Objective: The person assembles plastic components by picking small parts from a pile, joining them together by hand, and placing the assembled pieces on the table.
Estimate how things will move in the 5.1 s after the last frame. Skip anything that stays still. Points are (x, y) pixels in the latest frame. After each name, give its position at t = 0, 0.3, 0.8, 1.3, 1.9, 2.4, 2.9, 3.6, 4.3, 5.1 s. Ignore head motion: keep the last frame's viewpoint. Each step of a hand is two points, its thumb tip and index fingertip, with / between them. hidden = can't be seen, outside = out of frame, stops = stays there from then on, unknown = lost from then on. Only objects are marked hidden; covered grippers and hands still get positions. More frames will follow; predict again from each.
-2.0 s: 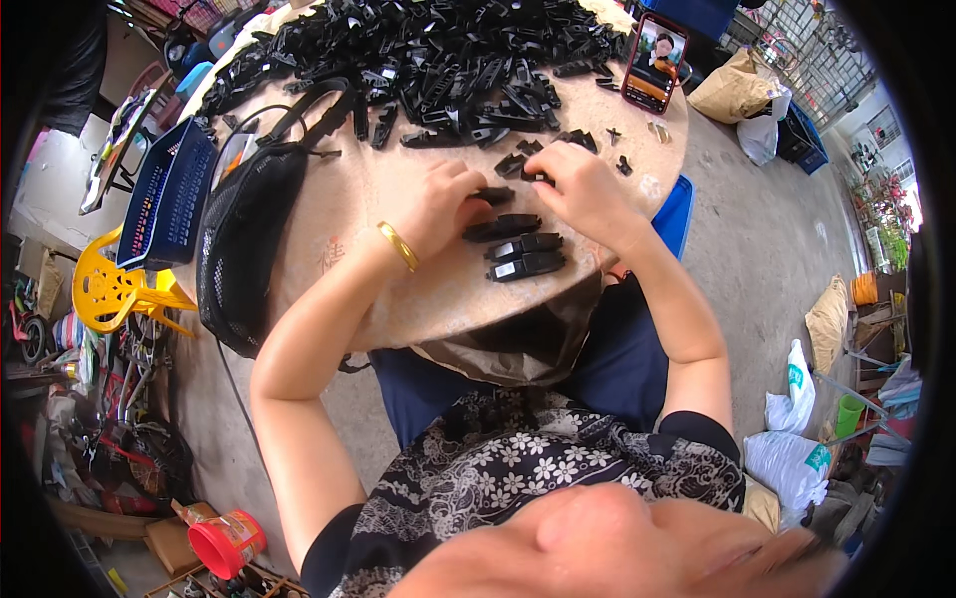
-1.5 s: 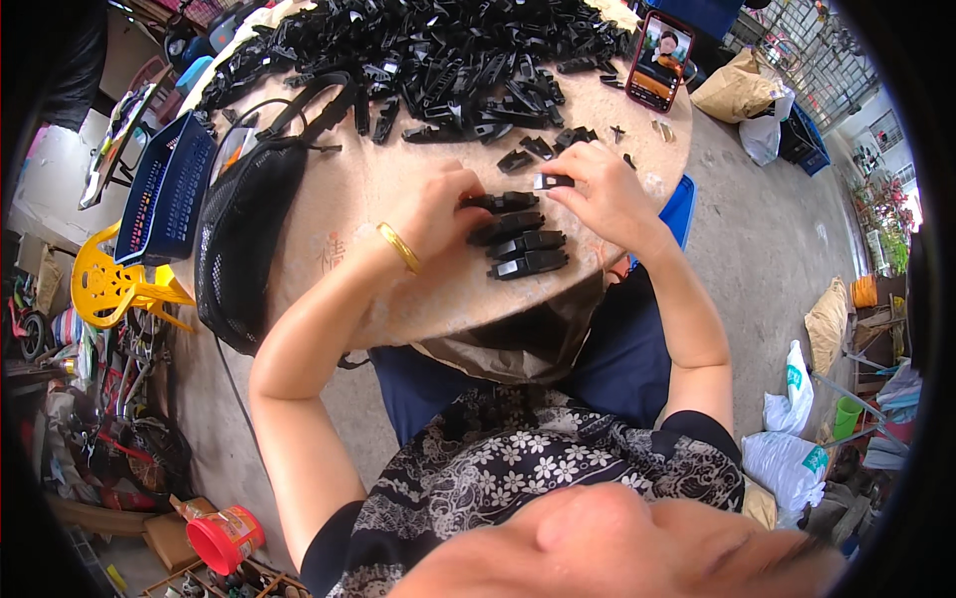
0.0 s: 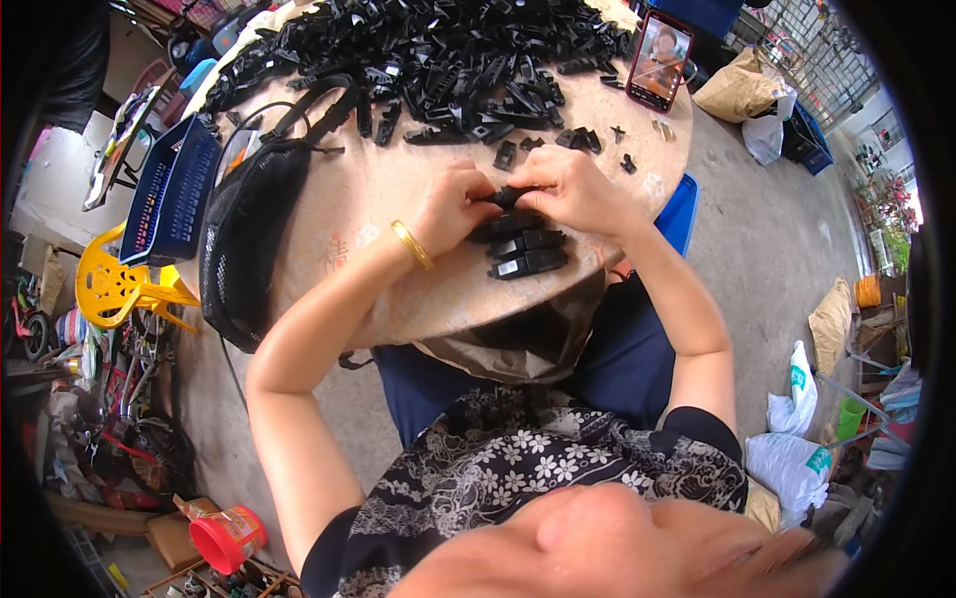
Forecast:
long black plastic assembly: (527, 263) (529, 266) (547, 316) hidden hidden hidden hidden hidden hidden hidden
long black plastic assembly: (526, 242) (520, 247) (542, 303) hidden hidden hidden hidden hidden hidden hidden
long black plastic assembly: (506, 224) (506, 228) (527, 292) hidden hidden hidden hidden hidden hidden hidden
long black plastic part: hidden hidden hidden hidden (506, 231) (498, 210) (486, 223) (510, 222) (545, 301) hidden
small black plastic clip: hidden hidden hidden hidden (534, 172) (540, 188) (569, 207) (550, 222) hidden hidden
long black plastic part: hidden hidden hidden hidden (438, 152) (438, 152) (438, 152) (438, 152) (444, 149) (520, 222)
left hand: (492, 212)/(489, 197) (457, 145)/(447, 130) (409, 123)/(382, 107) (463, 172)/(448, 150) (492, 236)/(500, 219) (499, 222)/(502, 200) (472, 205)/(506, 194) (493, 233)/(492, 214) (442, 159)/(431, 137) (506, 236)/(504, 220)
right hand: (522, 203)/(515, 185) (513, 250)/(497, 186) (542, 332)/(518, 273) (555, 329)/(545, 304) (532, 188)/(533, 164) (545, 202)/(543, 184) (582, 217)/(574, 196) (557, 233)/(552, 213) (575, 290)/(564, 267) (560, 189)/(552, 172)

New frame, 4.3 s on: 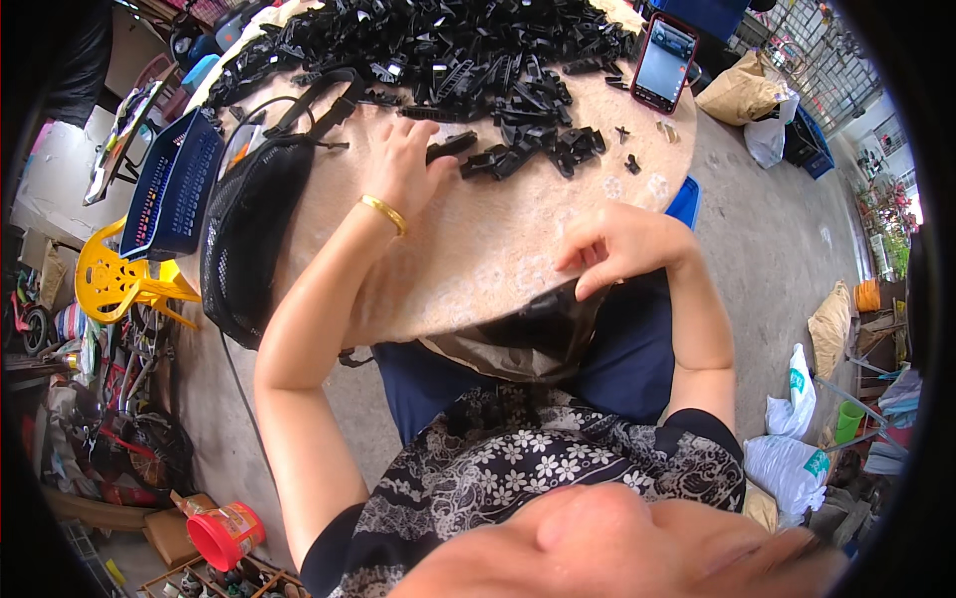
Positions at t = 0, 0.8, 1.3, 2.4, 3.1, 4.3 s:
long black plastic part: (450, 147) (526, 221) (518, 218) (535, 312) hidden hidden
long black plastic part: hidden hidden hidden (505, 167) (520, 230) (510, 219)
small black plastic clip: hidden hidden hidden hidden (574, 166) (525, 217)
left hand: (448, 156)/(437, 134) (511, 234)/(509, 219) (504, 227)/(501, 207) (505, 189)/(509, 155) (487, 227)/(514, 214) (494, 235)/(491, 215)
right hand: (580, 290)/(569, 267) (566, 188)/(558, 171) (571, 217)/(568, 193) (565, 288)/(557, 265) (573, 175)/(568, 158) (528, 231)/(522, 209)

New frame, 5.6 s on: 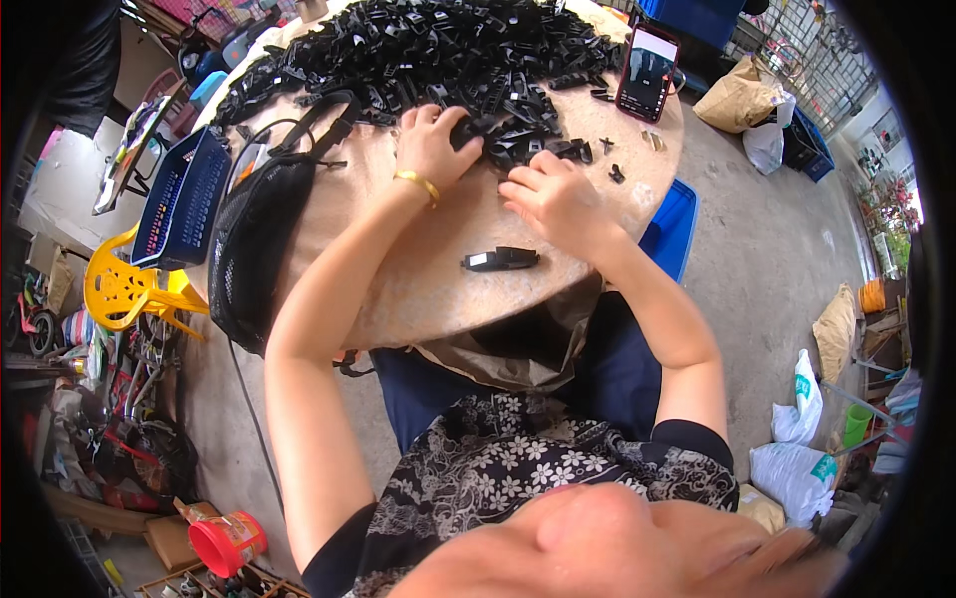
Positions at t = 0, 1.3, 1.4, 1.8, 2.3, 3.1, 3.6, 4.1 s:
long black plastic part: hidden (480, 206) (481, 215) (463, 227) (470, 219) (481, 232) (493, 243) (493, 243)
small black plastic clip: hidden (521, 209) (528, 207) (529, 200) (517, 222) (506, 233) hidden hidden
long black plastic part: hidden hidden hidden hidden hidden hidden (451, 175) (486, 210)
small black plastic clip: hidden hidden hidden hidden hidden hidden (499, 171) (533, 210)
left hand: (477, 144)/(463, 112) (481, 214)/(481, 195) (487, 228)/(485, 204) (462, 240)/(460, 212) (470, 244)/(472, 219) (479, 248)/(474, 229) (446, 169)/(434, 161) (480, 222)/(478, 205)
right hand: (525, 203)/(507, 189) (531, 212)/(529, 197) (537, 208)/(536, 193) (533, 214)/(533, 196) (525, 234)/(513, 209) (516, 237)/(511, 218) (517, 181)/(519, 169) (552, 211)/(544, 208)

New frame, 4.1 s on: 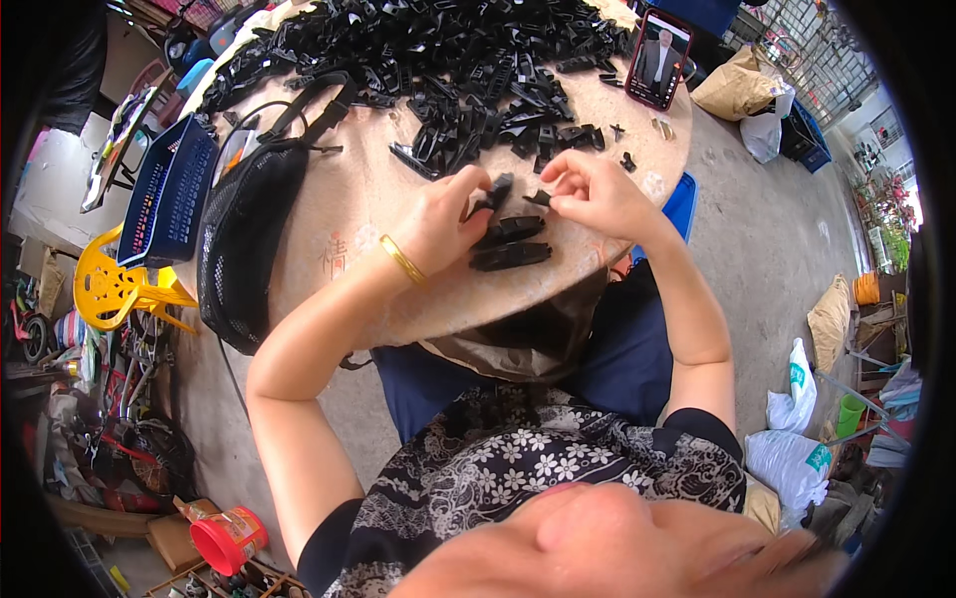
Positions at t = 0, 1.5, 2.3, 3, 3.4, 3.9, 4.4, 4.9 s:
long black plastic part: (509, 230) (509, 230) (509, 230) (509, 230) (509, 230) (509, 230) (513, 257) (572, 345)
long black plastic part: (491, 197) (500, 207) (511, 218) (511, 218) (511, 218) (511, 218) (515, 242) hidden
long black plastic part: hidden hidden (456, 150) (492, 192) (495, 195) (499, 193) (512, 230) hidden
small black plastic clip: hidden hidden (528, 144) (546, 180) (542, 179) (514, 190) hidden hidden
long black plastic part: hidden (394, 154) (394, 154) (394, 154) (394, 154) (394, 154) (394, 152) (416, 165)
left hand: (485, 209)/(483, 192) (484, 218)/(481, 200) (457, 168)/(451, 140) (478, 199)/(477, 184) (482, 206)/(480, 189) (487, 206)/(480, 191) (405, 151)/(405, 144) (393, 182)/(390, 167)
right hand: (559, 199)/(551, 195) (540, 210)/(535, 188) (533, 173)/(534, 152) (553, 183)/(537, 153) (550, 193)/(540, 167) (521, 198)/(505, 179) (524, 275)/(503, 222) (586, 350)/(565, 323)

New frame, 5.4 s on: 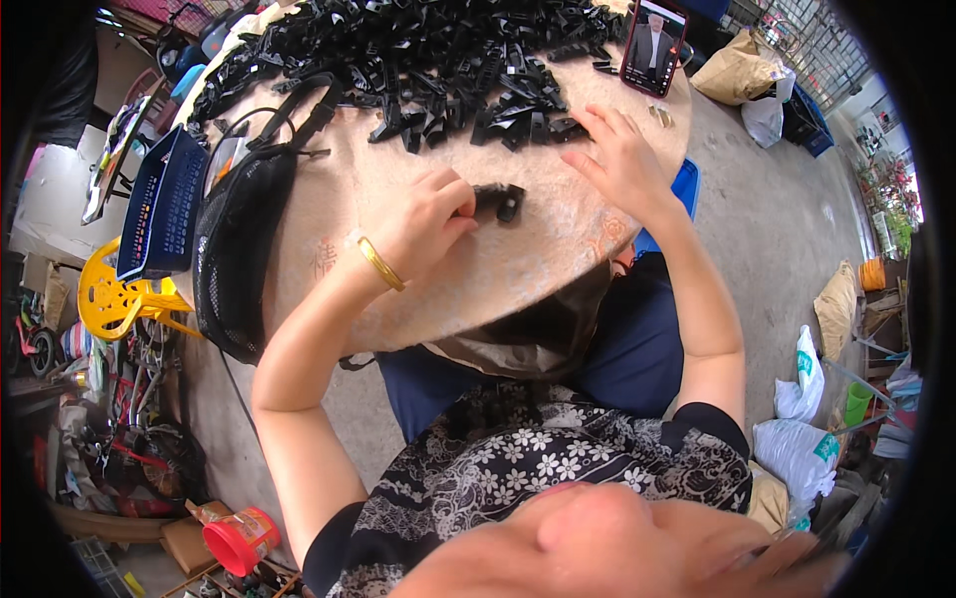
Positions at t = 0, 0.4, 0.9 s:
left hand: (464, 225)/(458, 212) (474, 222)/(470, 198) (479, 221)/(476, 199)
right hand: (568, 154)/(572, 126) (537, 161)/(540, 131) (546, 166)/(553, 144)

